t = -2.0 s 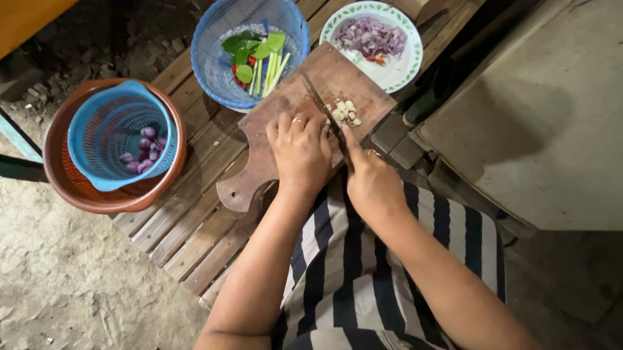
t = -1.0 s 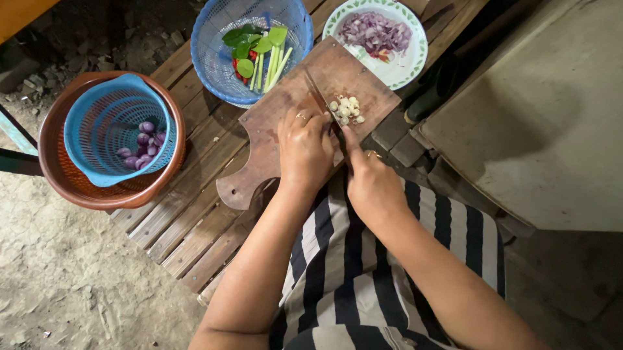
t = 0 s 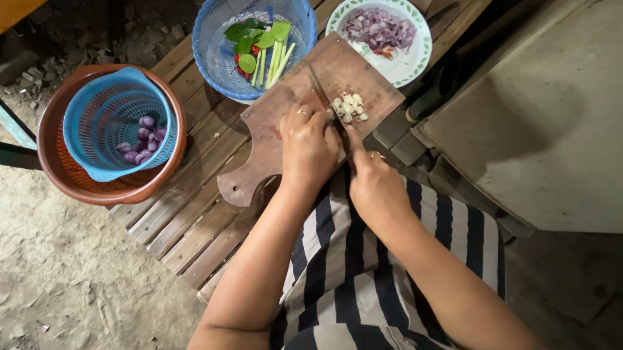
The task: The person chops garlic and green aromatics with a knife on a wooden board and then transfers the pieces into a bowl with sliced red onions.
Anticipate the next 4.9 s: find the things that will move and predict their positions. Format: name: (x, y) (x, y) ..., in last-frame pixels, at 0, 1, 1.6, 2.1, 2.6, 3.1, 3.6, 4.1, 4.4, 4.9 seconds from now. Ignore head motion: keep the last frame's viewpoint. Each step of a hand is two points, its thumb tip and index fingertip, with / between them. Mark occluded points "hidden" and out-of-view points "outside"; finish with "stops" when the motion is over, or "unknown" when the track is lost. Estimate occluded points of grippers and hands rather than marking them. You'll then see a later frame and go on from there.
right hand: (360, 174)/(353, 126) (353, 166)/(347, 122) (359, 175)/(359, 136) (354, 173)/(349, 127) (358, 168)/(357, 128) (347, 162)/(345, 120) (358, 169)/(357, 131) (359, 174)/(354, 132) (357, 158)/(350, 118) (365, 165)/(362, 126)

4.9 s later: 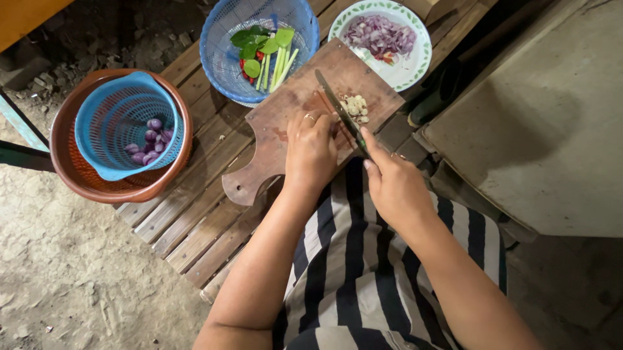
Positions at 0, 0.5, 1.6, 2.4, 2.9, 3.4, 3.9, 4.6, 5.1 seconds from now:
right hand: (367, 165)/(364, 127) (367, 175)/(366, 135) (368, 176)/(367, 137) (370, 155)/(360, 114) (368, 161)/(366, 125) (363, 168)/(362, 128) (362, 157)/(359, 118) (366, 176)/(365, 135) (363, 162)/(361, 124)

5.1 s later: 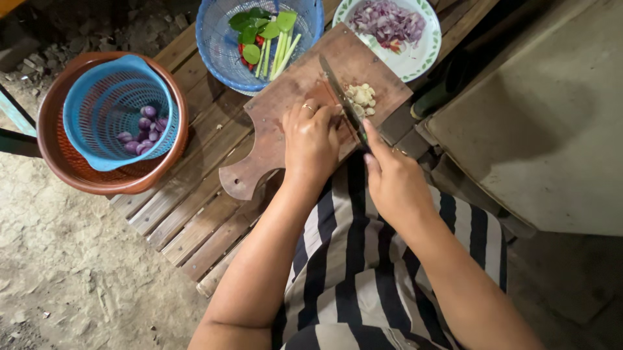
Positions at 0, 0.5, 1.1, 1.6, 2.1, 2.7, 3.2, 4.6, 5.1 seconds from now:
right hand: (366, 158)/(365, 118) (369, 167)/(364, 124) (367, 162)/(366, 122) (364, 169)/(358, 119) (366, 162)/(366, 122) (370, 174)/(362, 123) (365, 160)/(364, 119) (364, 172)/(355, 120) (360, 154)/(356, 115)

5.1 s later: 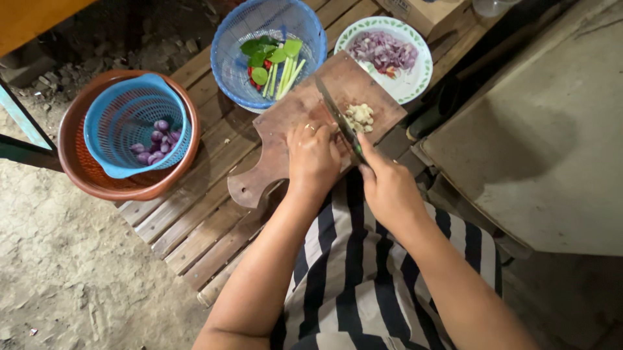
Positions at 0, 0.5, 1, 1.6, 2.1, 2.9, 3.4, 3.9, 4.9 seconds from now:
right hand: (361, 167)/(359, 130) (365, 185)/(357, 138) (362, 174)/(360, 137) (358, 176)/(350, 132) (362, 179)/(361, 139) (358, 172)/(358, 135) (361, 185)/(352, 139) (359, 169)/(356, 132) (362, 175)/(359, 137)

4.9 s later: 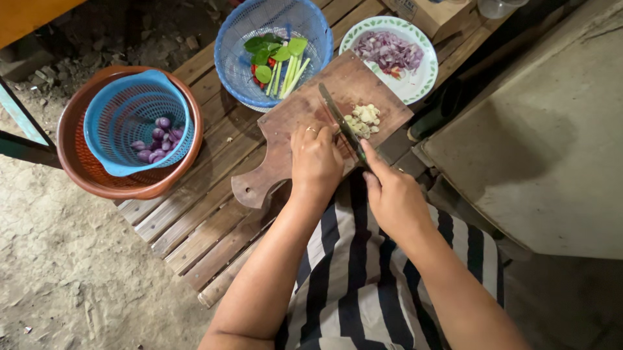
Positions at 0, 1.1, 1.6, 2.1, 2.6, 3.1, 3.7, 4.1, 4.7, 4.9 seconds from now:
right hand: (366, 176)/(363, 138) (365, 171)/(363, 133) (366, 184)/(362, 140) (362, 170)/(359, 132) (363, 185)/(356, 138) (361, 170)/(359, 131) (355, 173)/(350, 128) (361, 173)/(360, 136) (358, 178)/(351, 131) (354, 162)/(352, 124)

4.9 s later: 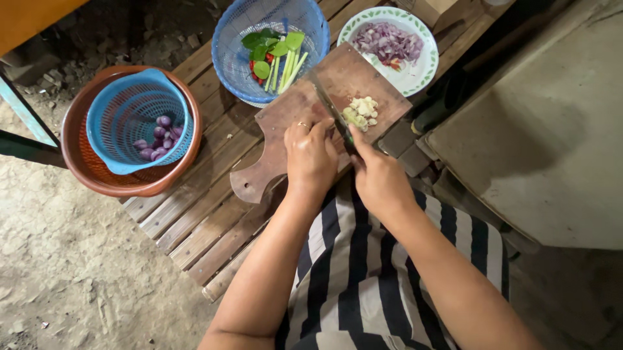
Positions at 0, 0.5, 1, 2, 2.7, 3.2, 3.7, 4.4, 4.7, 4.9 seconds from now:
kitchen knife with green handle: (335, 113) (340, 124) (335, 113) (331, 115) (342, 127) (351, 125) (351, 128) (345, 115) (349, 126) (352, 128)
left hand: (325, 139)/(330, 123) (323, 138)/(329, 122) (325, 137)/(331, 122) (324, 137)/(328, 122) (321, 132)/(317, 113) (333, 140)/(339, 126) stops
right hand: (353, 158)/(350, 119) (365, 182)/(362, 141) (355, 161)/(352, 121) (355, 162)/(350, 125) (372, 170)/(366, 135) (374, 169)/(370, 133) (373, 181)/(373, 143) (364, 165)/(363, 126) (368, 179)/(368, 139) (374, 186)/(373, 146)

